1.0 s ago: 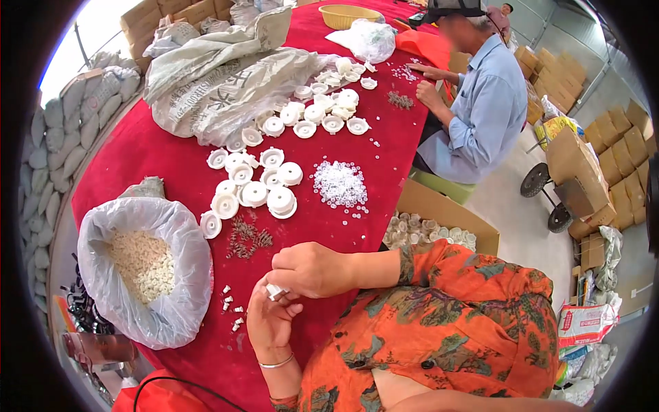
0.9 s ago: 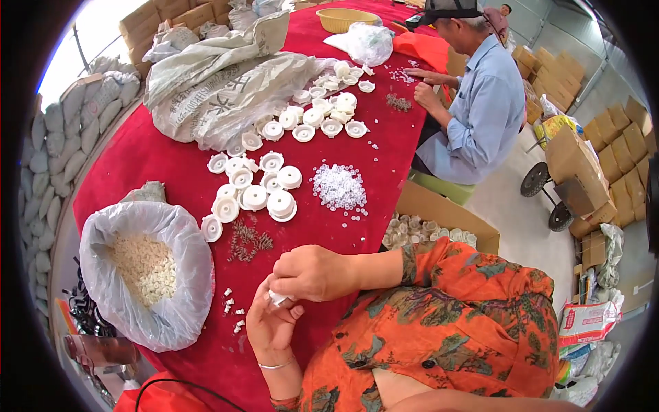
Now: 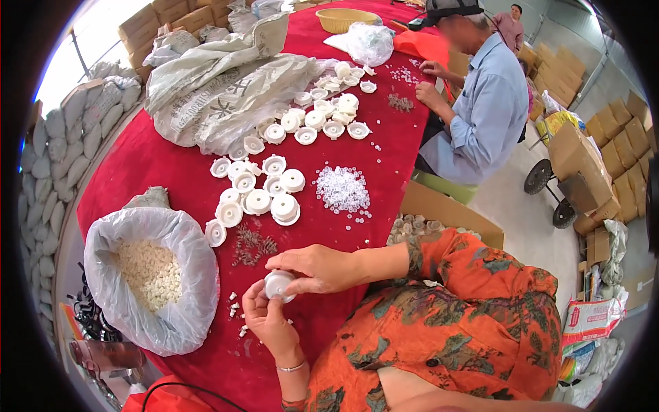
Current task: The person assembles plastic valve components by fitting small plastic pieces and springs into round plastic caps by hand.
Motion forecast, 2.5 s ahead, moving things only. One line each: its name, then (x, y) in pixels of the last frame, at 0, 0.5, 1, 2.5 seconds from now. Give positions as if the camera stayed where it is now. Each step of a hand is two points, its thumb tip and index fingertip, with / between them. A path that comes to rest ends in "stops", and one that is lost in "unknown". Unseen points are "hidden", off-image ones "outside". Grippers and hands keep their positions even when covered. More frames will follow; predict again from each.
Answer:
round white plastic cap: (279, 285) (293, 283) (281, 281) (276, 281)
left hand: (275, 295)/(261, 282) (293, 289)/(278, 268) (280, 291)/(262, 272) (277, 286)/(261, 271)
right hand: (288, 289)/(272, 271) (301, 279)/(284, 266) (319, 193)/(318, 192) (291, 285)/(292, 281)

